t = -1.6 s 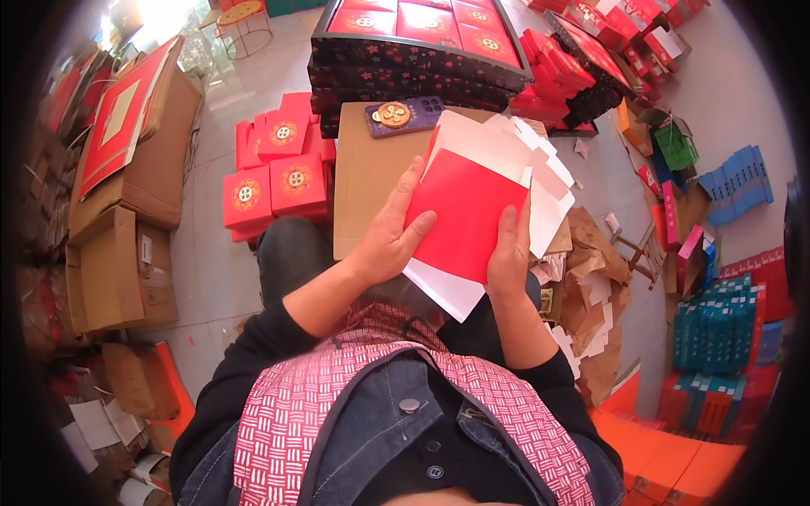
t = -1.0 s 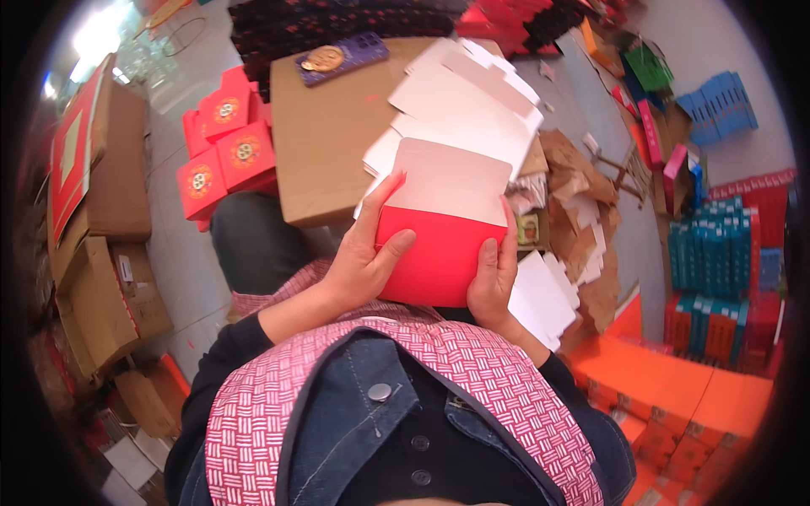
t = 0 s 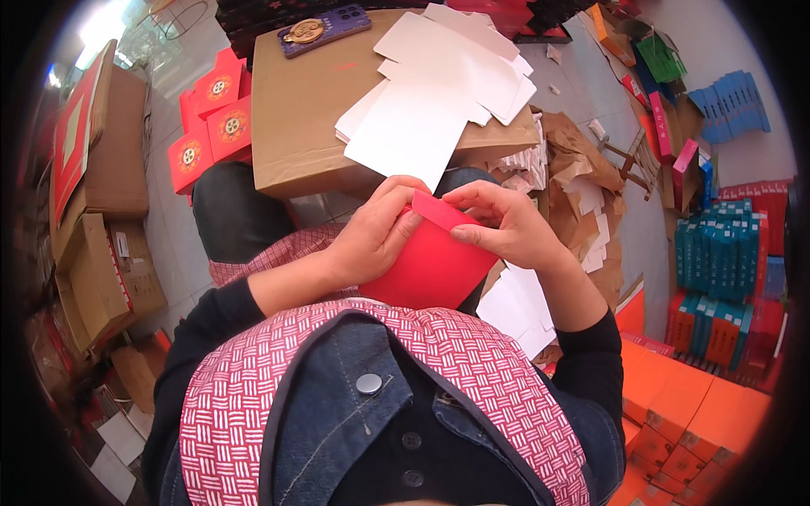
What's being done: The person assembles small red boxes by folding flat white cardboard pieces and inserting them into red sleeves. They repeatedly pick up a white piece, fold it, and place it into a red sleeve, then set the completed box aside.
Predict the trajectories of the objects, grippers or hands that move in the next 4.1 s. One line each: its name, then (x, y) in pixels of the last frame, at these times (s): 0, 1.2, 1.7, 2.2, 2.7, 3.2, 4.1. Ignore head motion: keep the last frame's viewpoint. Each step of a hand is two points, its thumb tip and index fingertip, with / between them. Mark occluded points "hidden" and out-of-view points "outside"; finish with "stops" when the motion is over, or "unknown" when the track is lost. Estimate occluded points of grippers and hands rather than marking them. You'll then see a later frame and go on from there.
red box with gold emblem: (430, 256) (434, 250) (436, 255) (445, 263) (426, 254) (425, 254) (411, 273)
left hand: (418, 214)/(426, 202) (431, 247)/(437, 212) (425, 234)/(425, 209) (448, 238)/(447, 214) (474, 234)/(474, 227) (382, 198)/(392, 173) (389, 216)/(409, 219)
right hand: (455, 230)/(447, 214) (464, 216)/(446, 193) (497, 195)/(484, 188) (489, 224)/(483, 207) (489, 235)/(490, 212) (491, 251)/(488, 233) (501, 257)/(475, 244)

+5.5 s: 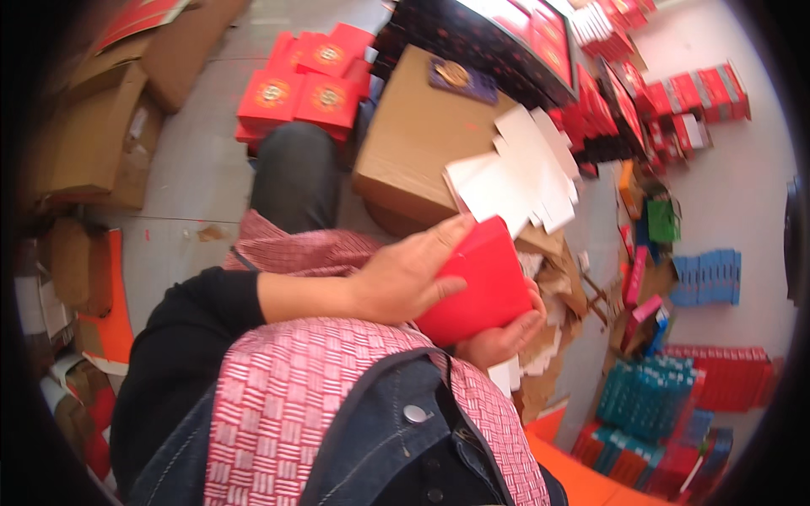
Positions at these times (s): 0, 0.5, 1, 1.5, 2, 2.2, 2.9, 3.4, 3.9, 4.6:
red box with gold emblem: (478, 283) (346, 172) (327, 34) (329, 53) (340, 51) stops
red folding box with white inside: (516, 177) (516, 177) (516, 177) (516, 181) (508, 192) (489, 194) (449, 290) (446, 307) (450, 312) (453, 309)
left hand: (455, 281)/(466, 216) (324, 166)/(339, 148) (309, 46)/(313, 28) (325, 76)/(330, 53) (372, 122)/(387, 98) (462, 201)/(495, 189) (472, 287)/(473, 276) (469, 298)/(492, 270) (472, 313)/(477, 288) (486, 293)/(482, 280)
right hand: (542, 315)/(527, 291) (460, 164)/(450, 133) (447, 181)/(438, 171) (475, 218)/(493, 195) (497, 264)/(499, 245) (500, 280)/(508, 267) (539, 282)/(513, 272) (507, 295)/(490, 279) (506, 306)/(502, 279) (504, 301)/(500, 275)

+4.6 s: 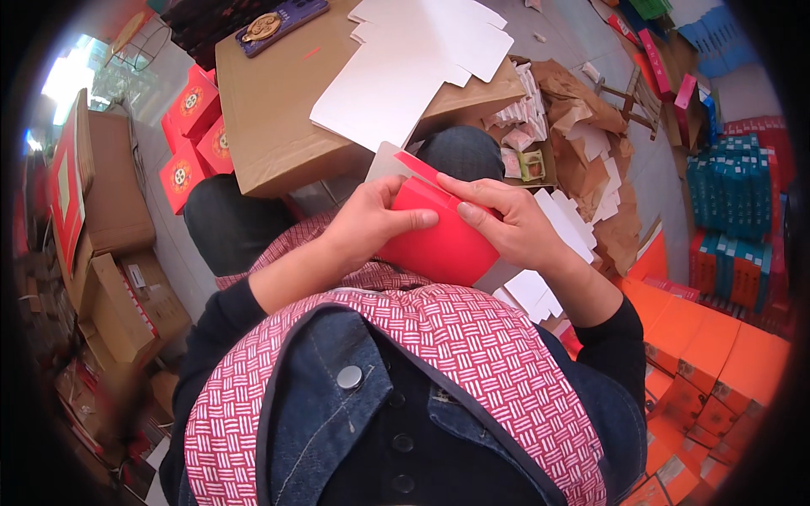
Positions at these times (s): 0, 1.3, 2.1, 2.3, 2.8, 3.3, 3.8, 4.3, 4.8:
red folding box with white inside: (440, 234) (458, 142) (450, 220) (453, 223) (455, 221) (455, 223) (467, 226) (462, 228) (468, 231)
left hand: (435, 213)/(432, 195) (355, 113)/(309, 67) (427, 159)/(443, 154) (429, 164)/(447, 160) (436, 167)/(444, 147) (445, 173)/(450, 155) (465, 186)/(470, 171) (501, 194)/(500, 185) (513, 204)/(514, 199)
right hand: (466, 208)/(440, 180) (518, 172)/(525, 106) (507, 198)/(522, 169) (523, 160)/(517, 152) (481, 173)/(464, 152) (475, 166)/(461, 153) (525, 181)/(512, 170) (531, 176)/(517, 166) (532, 182)/(523, 169)

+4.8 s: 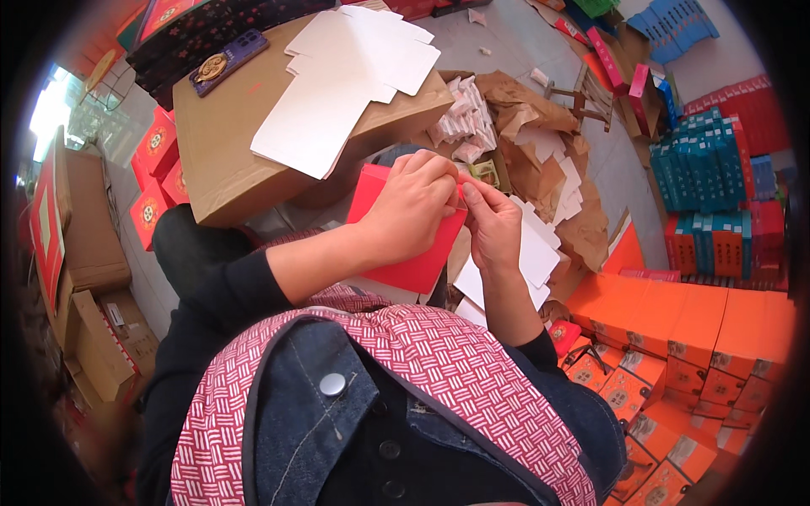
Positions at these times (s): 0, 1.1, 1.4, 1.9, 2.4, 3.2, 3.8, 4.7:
red folding box with white inside: (408, 240) (400, 238) (399, 239) (394, 240) (401, 228) (308, 166) (287, 164) (235, 161)
small white wrapped packet: hidden hidden hidden hidden hidden (444, 136) (431, 165) (274, 167)
left hand: (448, 207)/(447, 202) (445, 201)/(445, 184) (415, 187)/(417, 169) (394, 201)/(385, 187) (385, 179)/(383, 176) (283, 119)/(267, 125) (256, 118)/(262, 126) (175, 192)/(208, 165)
right hand: (467, 184)/(459, 173) (457, 207)/(462, 189) (456, 209)/(461, 194) (459, 211)/(458, 201) (451, 200)/(444, 188) (437, 139)/(452, 133) (437, 161)/(438, 165) (293, 140)/(336, 145)

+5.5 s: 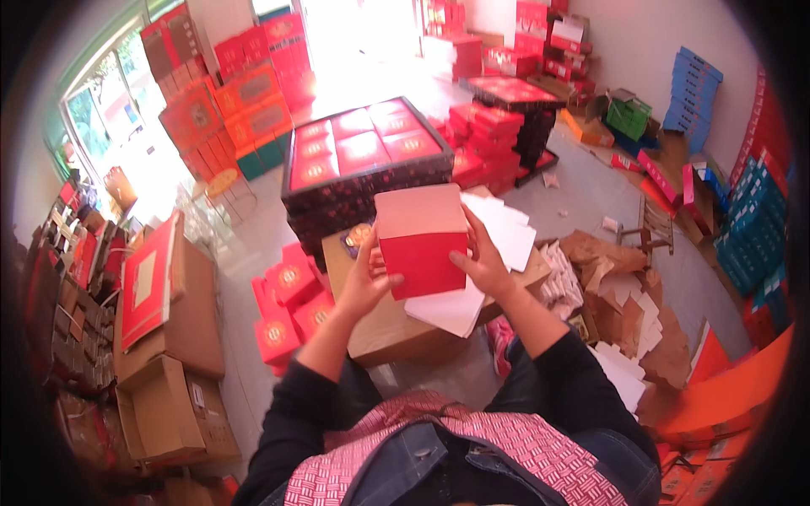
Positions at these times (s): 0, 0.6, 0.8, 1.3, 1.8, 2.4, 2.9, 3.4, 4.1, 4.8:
red folding box with white inside: (424, 253) (429, 288) (435, 339) (443, 373) (451, 378) (465, 369) (468, 363) (470, 369) (459, 372) (450, 373)
left hand: (402, 279)/(376, 228) (387, 252)/(400, 248) (391, 300)/(409, 300) (400, 335)/(422, 338) (414, 341)/(431, 341) (443, 333)/(446, 326) (457, 348)/(449, 325) (468, 360)/(455, 332) (489, 347)/(483, 332) (437, 346)/(434, 321)
right hand: (452, 258)/(463, 211) (467, 247)/(454, 244) (471, 297)/(462, 287) (490, 331)/(483, 313) (499, 336)/(494, 338) (468, 331)/(455, 322) (478, 323)/(462, 312) (479, 330)/(464, 324) (500, 323)/(489, 320) (486, 344)/(483, 322)

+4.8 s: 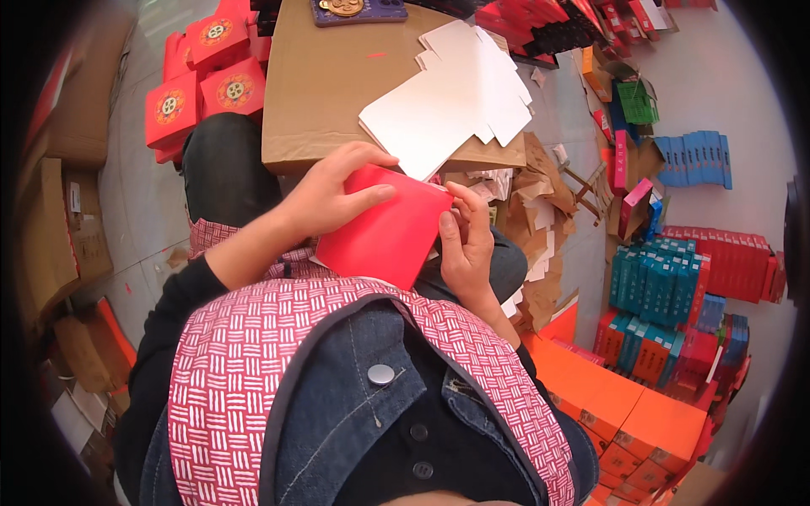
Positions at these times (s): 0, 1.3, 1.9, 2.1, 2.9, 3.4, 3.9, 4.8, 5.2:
red folding box with white inside: (386, 230) (383, 235) (273, 126) (247, 121) (239, 92) (237, 123) (231, 141) (210, 119) (217, 150)
left hand: (383, 187)/(392, 153) (374, 219)/(365, 172) (244, 121)/(225, 91) (215, 119)/(198, 95) (201, 105)/(189, 106) (194, 150)/(196, 122) (197, 173)/(184, 140) (139, 159)/(164, 112) (173, 147)/(162, 115)
right hand: (445, 215)/(451, 186) (438, 225)/(445, 192) (321, 106)/(336, 72) (278, 96)/(295, 65) (278, 102)/(331, 43) (292, 93)/(293, 61) (272, 137)/(281, 91) (244, 138)/(251, 90) (247, 145)/(271, 73)

